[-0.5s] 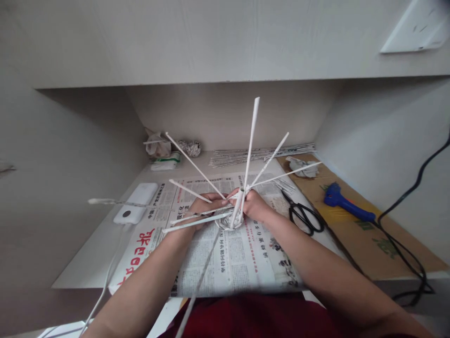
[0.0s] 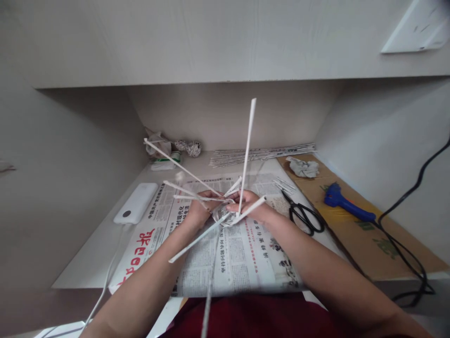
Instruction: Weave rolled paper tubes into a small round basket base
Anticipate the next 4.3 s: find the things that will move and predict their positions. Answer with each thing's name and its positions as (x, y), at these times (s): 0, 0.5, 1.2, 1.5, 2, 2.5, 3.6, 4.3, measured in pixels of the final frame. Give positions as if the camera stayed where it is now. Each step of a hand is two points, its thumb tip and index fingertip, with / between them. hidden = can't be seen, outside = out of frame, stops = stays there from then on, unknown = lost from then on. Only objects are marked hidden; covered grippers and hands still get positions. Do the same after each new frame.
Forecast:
right hand: (226, 209)/(228, 202) (227, 197)/(232, 199) (229, 196)/(230, 196) (229, 197)/(231, 196) (231, 196)/(233, 196) (232, 197)/(233, 196) (239, 187)/(244, 186) (233, 185)/(234, 190)

